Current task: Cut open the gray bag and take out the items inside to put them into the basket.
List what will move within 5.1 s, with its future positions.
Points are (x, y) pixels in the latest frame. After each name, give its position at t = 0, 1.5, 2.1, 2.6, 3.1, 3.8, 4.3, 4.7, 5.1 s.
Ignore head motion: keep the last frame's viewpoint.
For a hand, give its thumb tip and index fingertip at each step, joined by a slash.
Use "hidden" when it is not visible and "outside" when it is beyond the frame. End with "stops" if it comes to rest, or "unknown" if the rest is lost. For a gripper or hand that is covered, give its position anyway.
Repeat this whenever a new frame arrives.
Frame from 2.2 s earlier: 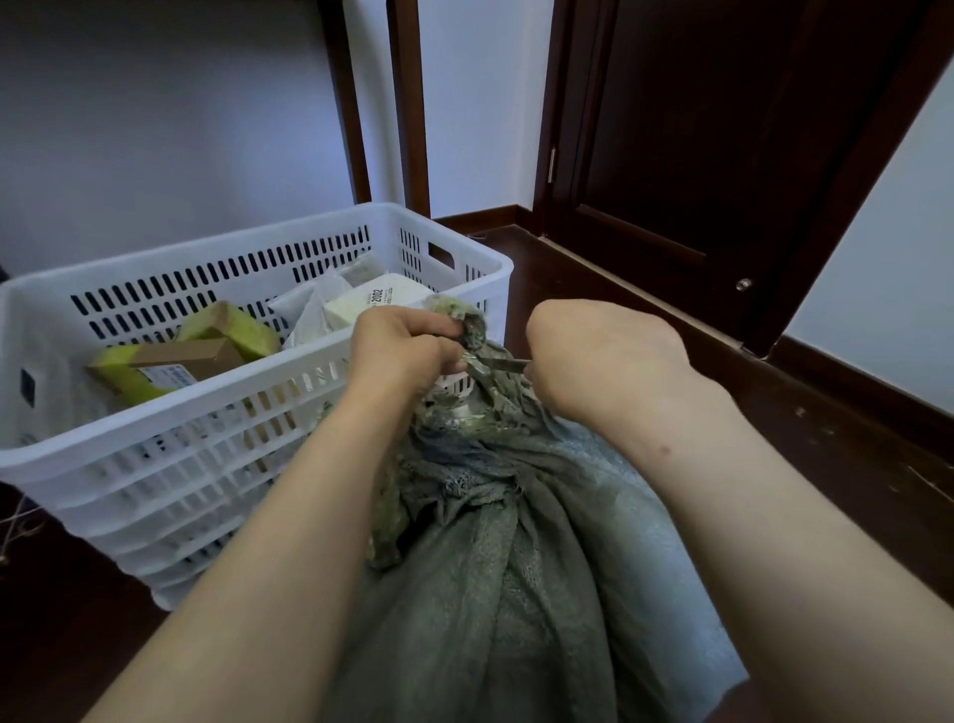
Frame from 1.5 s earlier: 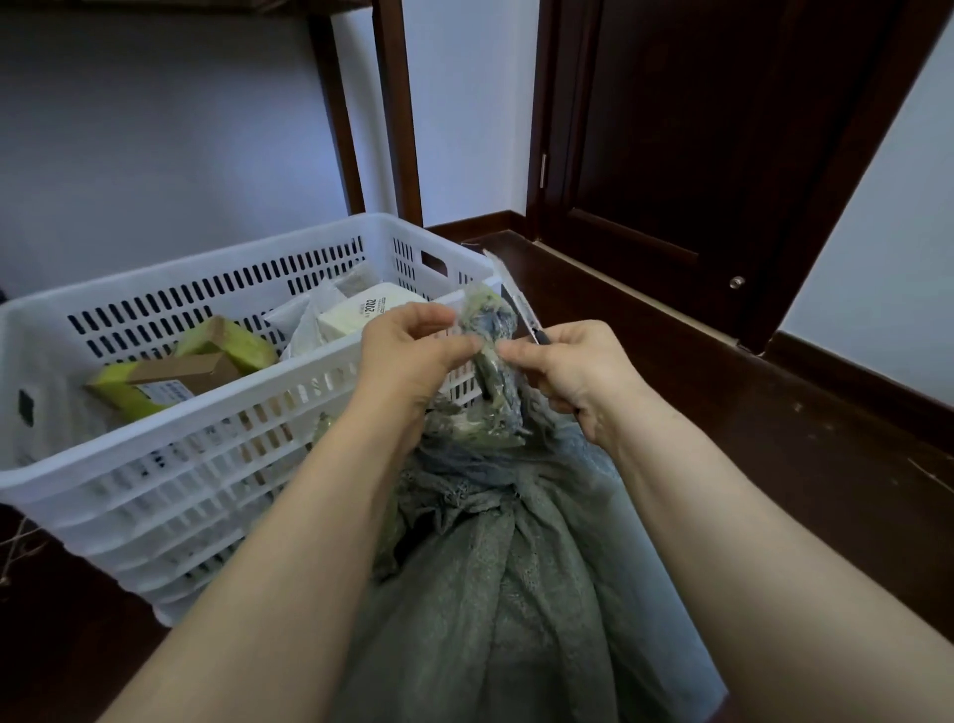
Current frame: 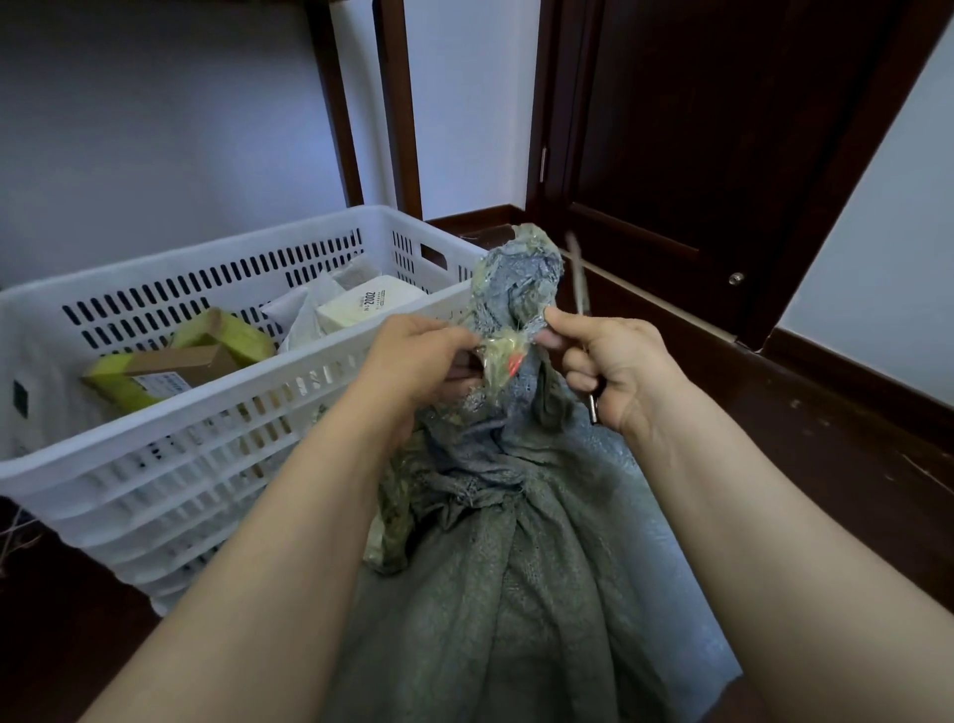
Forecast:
gray woven bag: (522, 552) (523, 569) (512, 569) (498, 568) (535, 554) (535, 555) (548, 550) (537, 561) (544, 551)
slim metal utility knife: (584, 321) (516, 420) (571, 368) (560, 338) (603, 285) (592, 332) (640, 316) (599, 307) (596, 312)
left hand: (477, 342)/(479, 348) (485, 370)/(525, 349) (423, 362)/(433, 338) (495, 352)/(464, 366) (536, 424)/(508, 375) (520, 345)/(515, 357) (487, 344)/(468, 335) (521, 352)/(493, 339) (524, 336)/(514, 298)
right hand: (538, 319)/(546, 336) (527, 438)/(528, 450) (526, 409)/(533, 402) (507, 340)/(512, 342) (548, 269)/(555, 271) (525, 348)/(525, 331) (569, 336)/(579, 317) (530, 331)/(542, 327) (535, 334)/(537, 320)

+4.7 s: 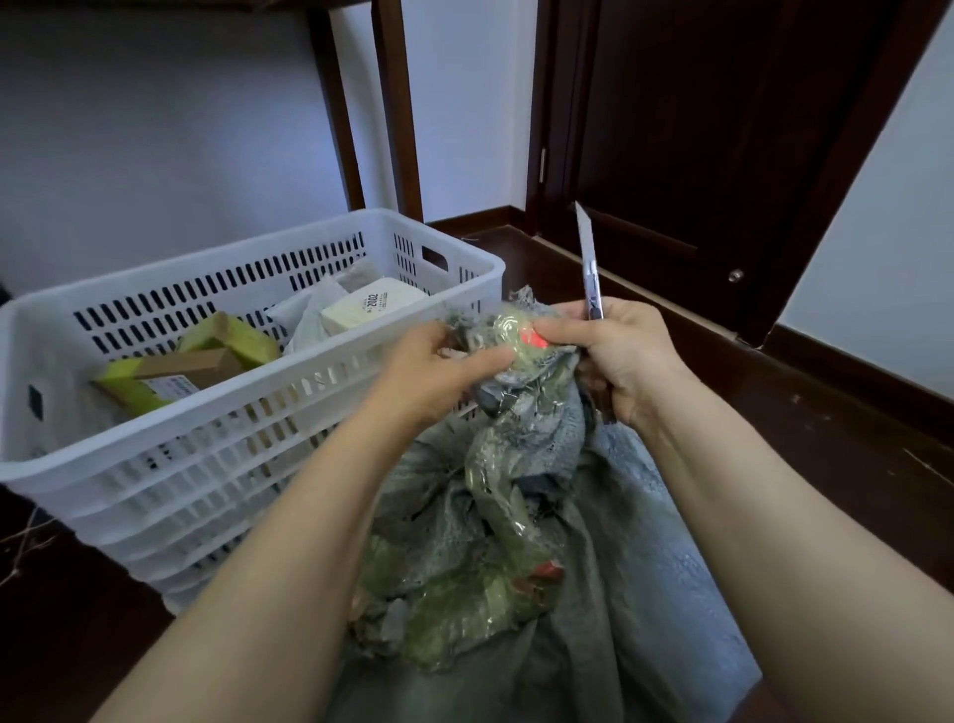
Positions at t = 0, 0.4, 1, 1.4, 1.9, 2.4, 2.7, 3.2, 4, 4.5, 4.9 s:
gray woven bag: (537, 552) (543, 542) (564, 546) (558, 548) (539, 557) (543, 549) (533, 550) (546, 568) (546, 580) (547, 563) (539, 565)
slim metal utility knife: (595, 306) (591, 310) (559, 326) (533, 353) (496, 373) (518, 374) (524, 365) (540, 389) (526, 407) (535, 379) (513, 373)
left hand: (519, 350)/(492, 338) (522, 334)/(512, 298) (465, 314)/(465, 338) (468, 306)/(471, 328) (463, 320)/(476, 334) (448, 302)/(450, 323) (462, 321)/(484, 313) (494, 404)/(489, 363) (490, 373)/(467, 409) (504, 332)/(477, 367) (507, 328)/(483, 363)
right hand: (528, 330)/(539, 325) (532, 333)/(535, 319) (560, 334)/(553, 350) (522, 351)/(541, 367) (528, 356)/(533, 366) (547, 361)/(548, 363) (551, 363)/(554, 368) (560, 386)/(572, 390) (552, 401)/(558, 407) (566, 370)/(566, 371) (538, 373)/(535, 371)

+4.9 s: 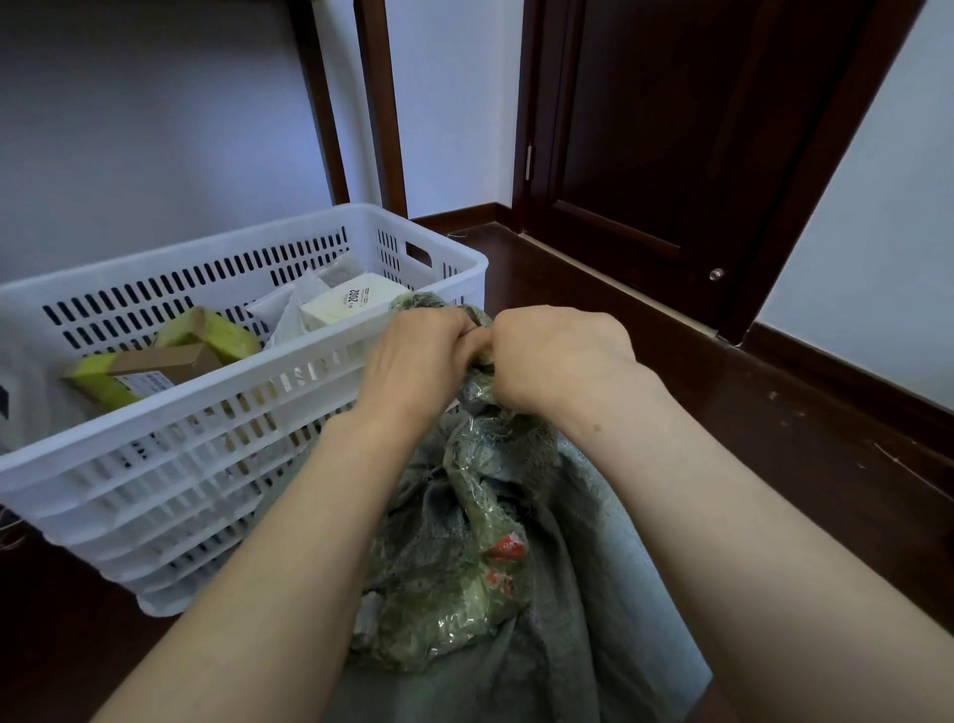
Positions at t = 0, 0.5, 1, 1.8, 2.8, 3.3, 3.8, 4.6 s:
gray woven bag: (514, 559) (515, 562) (508, 556) (518, 536) (533, 524) (537, 525) (535, 525) (553, 513)
slim metal utility knife: (489, 368) (486, 383) (516, 363) (558, 334) (604, 285) (594, 321) (601, 303) (535, 320)
left hand: (485, 323)/(461, 358) (478, 329)/(460, 359) (441, 316)/(423, 355) (502, 385)/(493, 349) (546, 359)/(509, 346) (517, 366)/(513, 351) (526, 342)/(522, 303) (476, 288)/(462, 260)
right hand: (514, 368)/(510, 366) (503, 379)/(505, 373) (529, 375)/(532, 375) (498, 344)/(522, 364) (538, 274)/(549, 293) (537, 254)/(550, 327) (540, 295)/(545, 317) (523, 314)/(554, 339)

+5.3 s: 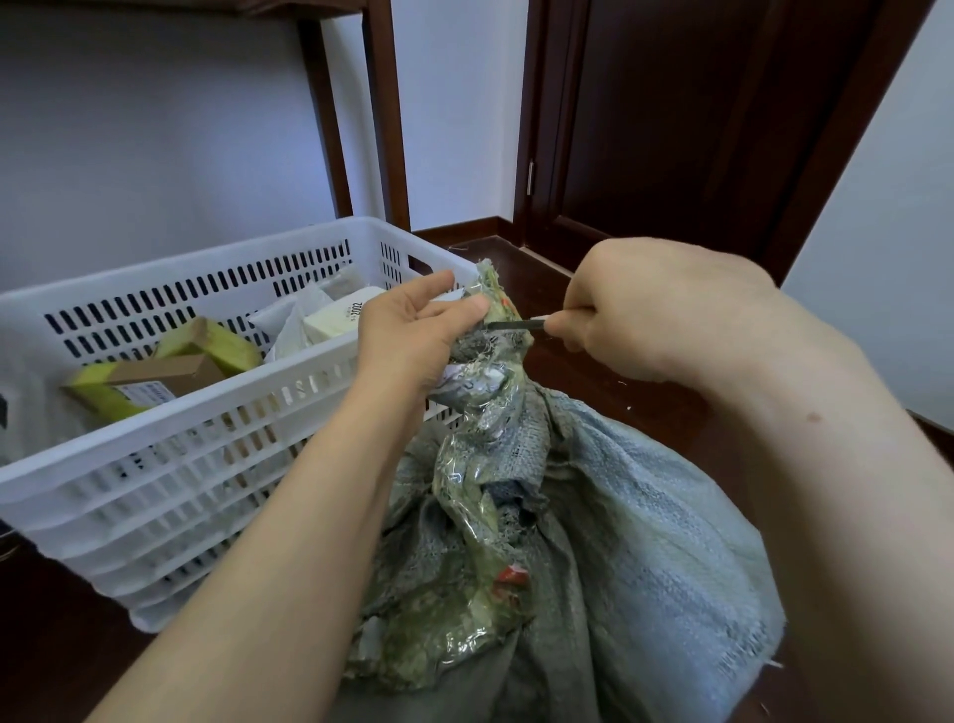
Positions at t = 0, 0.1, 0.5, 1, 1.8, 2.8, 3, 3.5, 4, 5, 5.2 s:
gray woven bag: (559, 537) (554, 536) (546, 537) (520, 561) (503, 560) (532, 550) (526, 550) (521, 550) (540, 550) (514, 560) (510, 564)
slim metal utility knife: (540, 323) (533, 330) (514, 341) (645, 384) (548, 347) (577, 353) (565, 360) (572, 355) (553, 348) hidden hidden
left hand: (488, 300)/(457, 273) (489, 301)/(458, 275) (492, 297)/(456, 272) (463, 323)/(434, 291) (439, 327)/(462, 296) (488, 338)/(498, 349) (475, 321)/(489, 325) (519, 343)/(486, 378) (463, 325)/(457, 353) (475, 321)/(464, 351) (456, 318)/(431, 364)
right hand: (533, 315)/(567, 328) (539, 319)/(565, 332) (537, 324)/(554, 335) (519, 363)/(493, 346) (491, 340)/(514, 354) (513, 344)/(527, 369) (509, 370)/(524, 381) (521, 367)/(539, 377) (548, 337)/(566, 376) (517, 349)/(489, 335) (526, 366)/(521, 377)

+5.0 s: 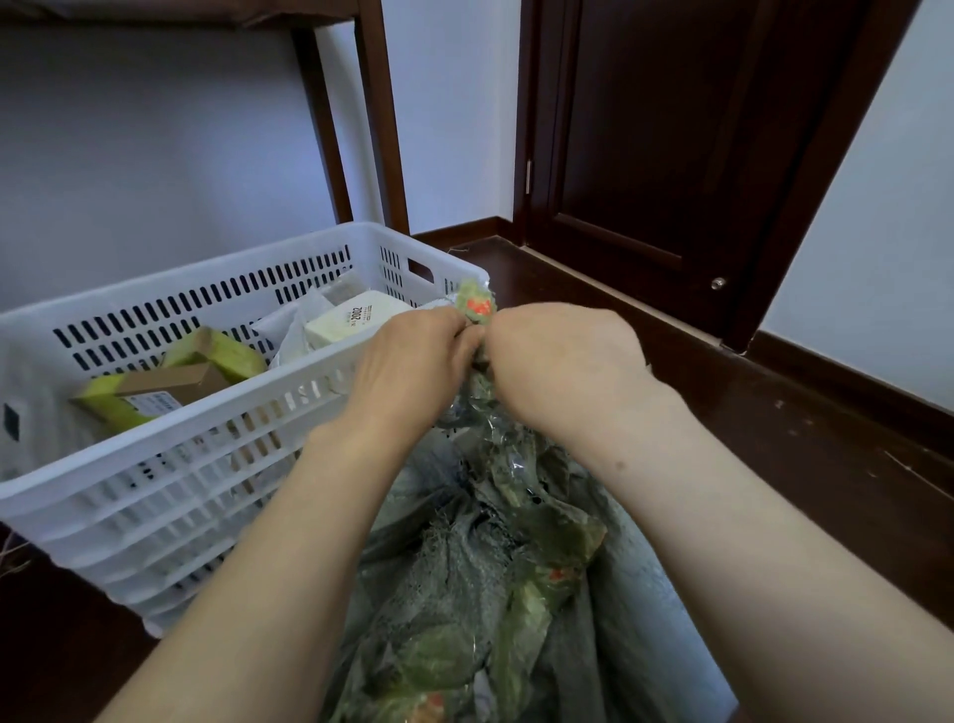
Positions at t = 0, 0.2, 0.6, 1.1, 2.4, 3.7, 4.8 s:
gray woven bag: (514, 559) (512, 563) (510, 560) (539, 547) stops
slim metal utility knife: hidden hidden hidden (575, 347) (557, 332) (565, 263) (580, 319)
left hand: (469, 322)/(459, 352) (451, 320)/(427, 365) (451, 317)/(417, 364) (448, 323)/(425, 358) (466, 364)/(460, 386) (493, 360)/(491, 370) (533, 409)/(508, 375)
right hand: (511, 348)/(484, 335) (521, 365)/(514, 376) (528, 368)/(523, 379) (547, 339)/(556, 375) (553, 324)/(564, 357) (564, 253)/(553, 289) (527, 314)/(530, 332)

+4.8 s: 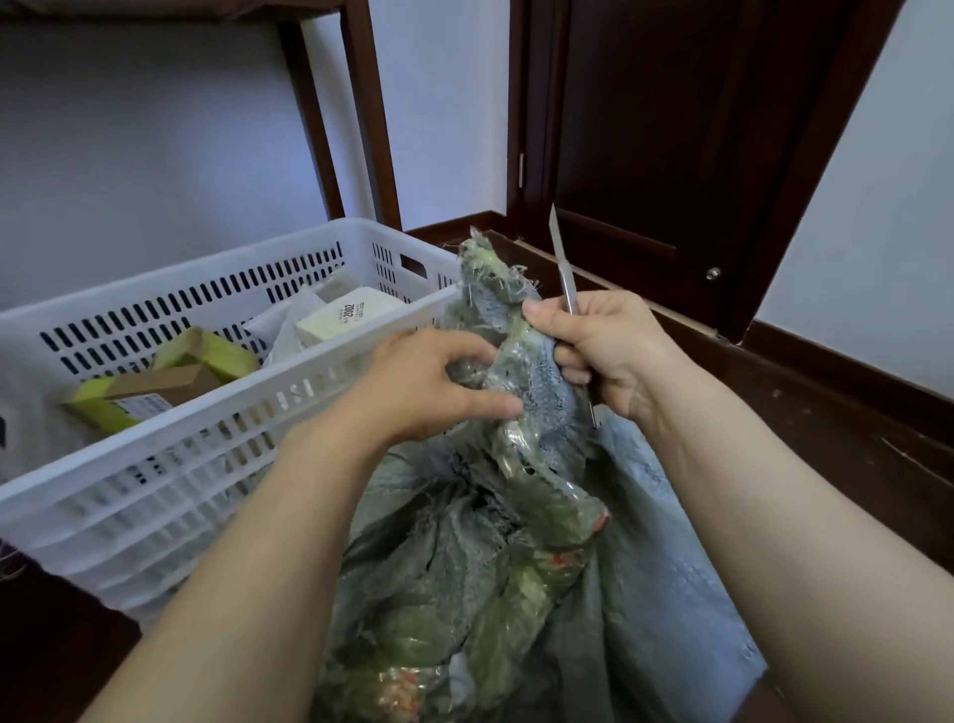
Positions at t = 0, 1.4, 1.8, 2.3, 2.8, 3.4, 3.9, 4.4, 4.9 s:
gray woven bag: (537, 544) (506, 565) (510, 562) (535, 573) (551, 564) (551, 563) (544, 563) (527, 570) (540, 560)
slim metal utility knife: (574, 310) (582, 369) (565, 361) (628, 350) (535, 387) (517, 383) (509, 397) (558, 393) (604, 389)
left hand: (527, 403)/(502, 369) (470, 483)/(456, 442) (509, 459)/(485, 436) (488, 389)/(479, 421) (471, 344)/(471, 377) (464, 326)/(458, 367) (466, 319)/(454, 359) (492, 326)/(467, 362) (445, 333)/(436, 361)
right hand: (520, 307)/(523, 324) (528, 394)/(537, 391) (504, 365)/(535, 376) (559, 303)/(559, 360) (518, 379)/(545, 412) (507, 380)/(539, 406) (502, 394)/(536, 412) (516, 408)/(516, 422) (574, 377)/(606, 426)

